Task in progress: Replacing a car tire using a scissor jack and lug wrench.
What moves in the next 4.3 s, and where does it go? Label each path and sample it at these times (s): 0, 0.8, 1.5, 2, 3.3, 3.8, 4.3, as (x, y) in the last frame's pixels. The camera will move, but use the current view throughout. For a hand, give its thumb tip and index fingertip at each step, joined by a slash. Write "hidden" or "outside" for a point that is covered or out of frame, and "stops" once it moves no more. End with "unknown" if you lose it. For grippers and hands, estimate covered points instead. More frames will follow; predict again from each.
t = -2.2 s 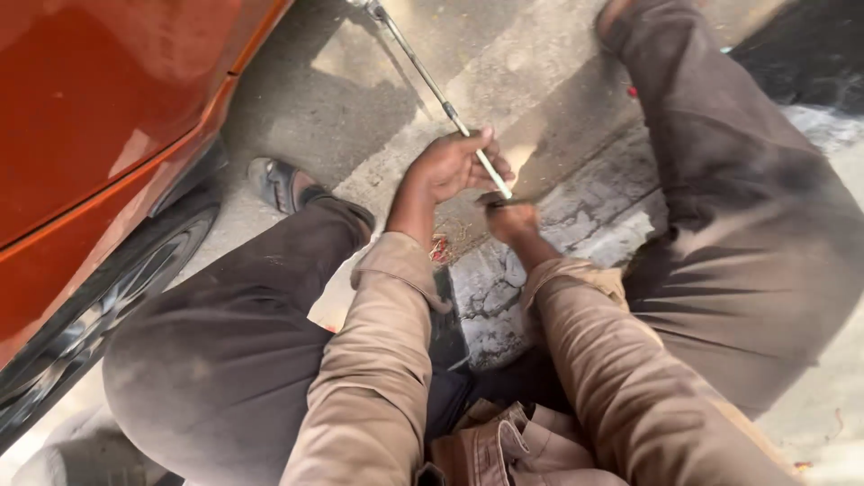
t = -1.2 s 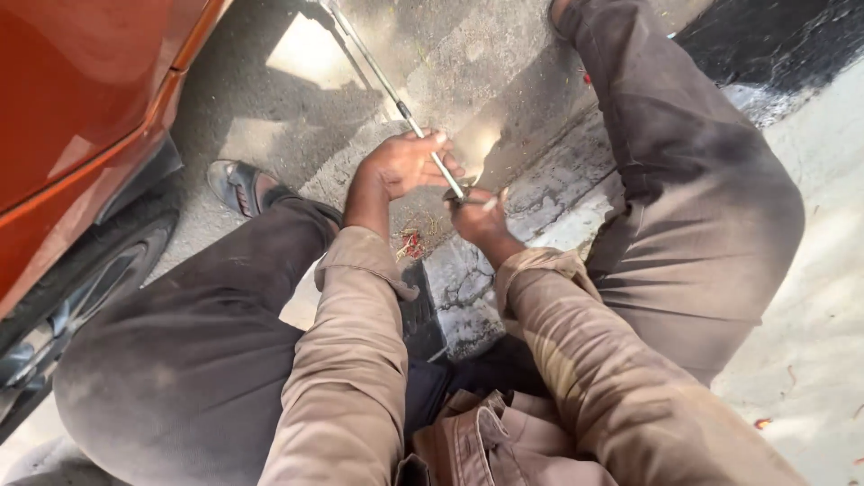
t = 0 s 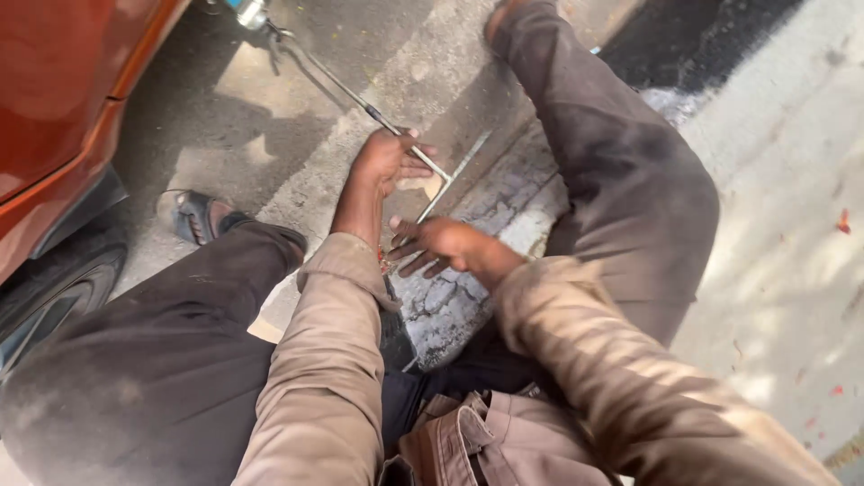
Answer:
metal T-handle jack crank with hook: (374, 113) (380, 120) (367, 126) (362, 131) (365, 125) (390, 98) (354, 152)
left hand: (418, 132)/(421, 133) (418, 133)/(425, 138) (411, 136)/(419, 149) (400, 143)/(398, 152) (420, 158)/(419, 174) (445, 124)/(458, 123) (395, 188)/(385, 200)
right hand: (391, 221)/(395, 247) (427, 216)/(439, 235) (459, 159)/(459, 181) (415, 210)/(418, 211) (452, 186)/(459, 186) (426, 216)/(423, 218) (450, 207)/(454, 198)

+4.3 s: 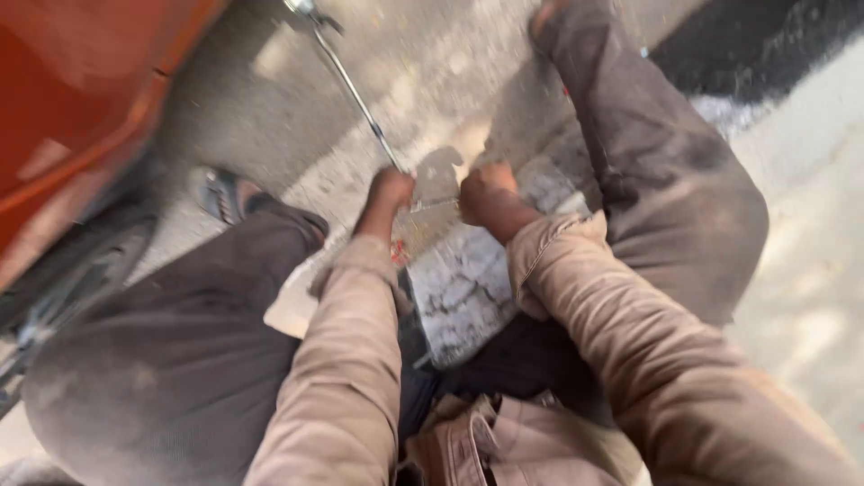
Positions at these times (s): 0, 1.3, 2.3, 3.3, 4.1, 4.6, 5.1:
metal T-handle jack crank with hook: (378, 132) (409, 97) (410, 94) (393, 119) (394, 115) (416, 93) (388, 130)
left hand: (417, 173)/(406, 184) (452, 115)/(468, 140) (455, 116)/(467, 128) (428, 141)/(440, 152) (423, 132)/(430, 143) (446, 102)/(461, 116) (418, 147)/(422, 150)
right hand: (471, 197)/(476, 188) (449, 191)/(452, 195) (456, 186)/(463, 187) (500, 172)/(501, 169) (492, 189)/(496, 177) (435, 219)/(432, 237) (465, 210)/(498, 210)

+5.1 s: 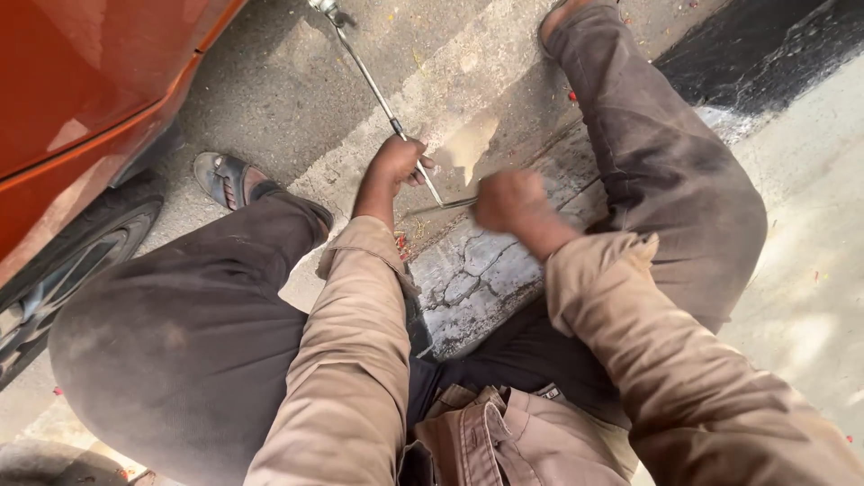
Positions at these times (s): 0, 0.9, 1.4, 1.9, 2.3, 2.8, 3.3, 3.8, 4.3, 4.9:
metal T-handle jack crank with hook: (397, 126) (397, 117) (433, 97) (420, 110) (420, 105) (421, 110) (427, 104) (413, 116) (430, 98) (423, 107)
left hand: (425, 145)/(428, 148) (429, 128)/(429, 147) (460, 107)/(469, 118) (446, 118)/(452, 126) (443, 103)/(453, 119) (441, 118)/(447, 127) (447, 113)/(452, 118) (436, 109)/(441, 134) (453, 94)/(459, 120) (448, 105)/(456, 125)
right hand: (470, 205)/(502, 207) (481, 167)/(472, 181) (454, 202)/(457, 225) (545, 146)/(516, 132) (495, 187)/(481, 168) (490, 189)/(475, 182) (475, 186)/(474, 198) (533, 150)/(519, 149) (471, 192)/(460, 201) (450, 186)/(429, 204)

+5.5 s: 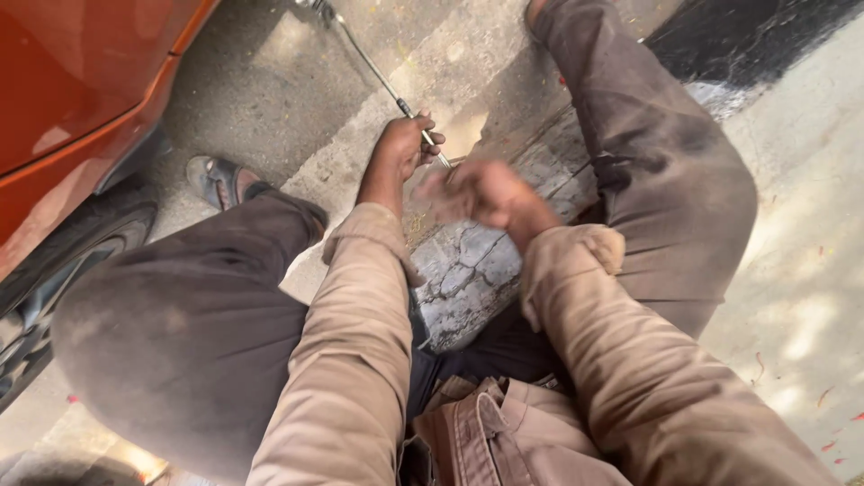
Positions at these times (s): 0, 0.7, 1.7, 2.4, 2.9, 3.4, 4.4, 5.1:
metal T-handle jack crank with hook: (405, 109) (388, 115) (400, 115) (392, 110) (397, 117) (384, 124) (382, 130) (364, 135)
metal scissor jack with blue label: (274, 18) (274, 18) (274, 18) (274, 18) (274, 18) (274, 18) (274, 18) outside
left hand: (421, 114)/(431, 128) (411, 121)/(420, 127) (420, 103)/(431, 121) (412, 113)/(418, 119) (413, 98)/(424, 119) (403, 125)/(413, 127) (296, 39)/(254, 61) (260, 49)/(242, 53)
right hand: (458, 161)/(437, 166) (500, 149)/(497, 140) (451, 189)/(440, 179) (479, 120)/(458, 145) (467, 175)/(456, 178) (477, 156)/(468, 165) (448, 176)/(449, 169) (436, 162)/(429, 162)

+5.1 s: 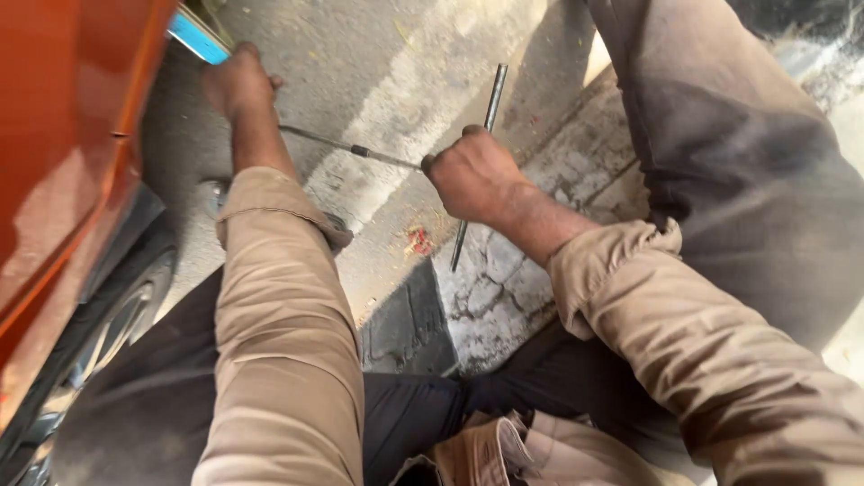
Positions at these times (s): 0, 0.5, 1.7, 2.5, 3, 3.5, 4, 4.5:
metal T-handle jack crank with hook: (365, 151) (378, 138) (461, 55) outside (399, 21) (401, 13) stops
metal scissor jack with blue label: (193, 32) (189, 38) (150, 87) (162, 56) (155, 40) (170, 39) (170, 26) (202, 34)
left hand: (243, 48)/(225, 53) (296, 51)/(280, 46) (249, 78)/(263, 87) (287, 66)/(293, 78) (261, 83)/(281, 74) (283, 75)/(289, 83) (279, 80)/(288, 91) (279, 94)/(297, 88)
right hand: (452, 174)/(444, 171) (454, 179)/(462, 166) (458, 80)/(512, 62) outside (440, 61)/(436, 35) (439, 46)/(429, 20) (442, 41)/(432, 18) (452, 38)/(441, 17)

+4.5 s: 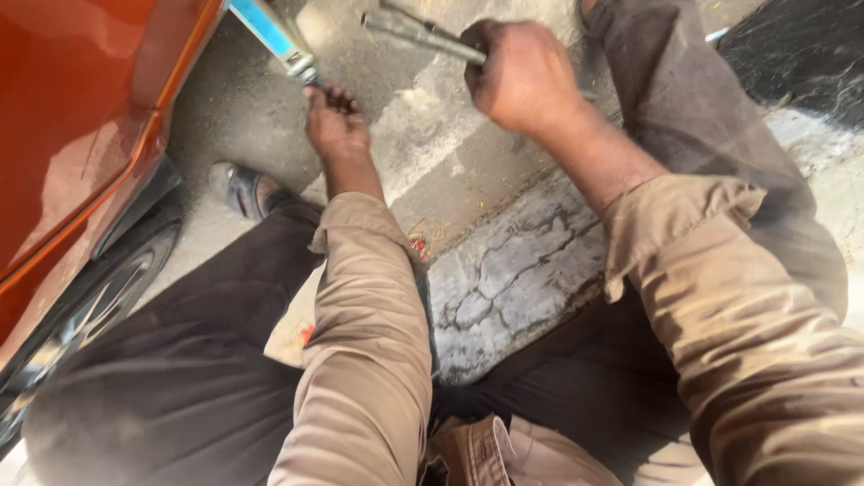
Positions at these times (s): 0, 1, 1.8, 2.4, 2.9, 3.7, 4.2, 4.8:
metal T-handle jack crank with hook: (436, 31) (621, 78) outside outside outside outside hidden hidden
metal scissor jack with blue label: (262, 24) (364, 145) outside outside outside outside outside outside
left hand: (308, 88)/(326, 84) (361, 145)/(341, 137) outside outside outside outside outside outside
right hand: (479, 59)/(471, 39) (597, 87)/(604, 72) (830, 437)/(851, 459) outside/(566, 467) outside outside outside outside

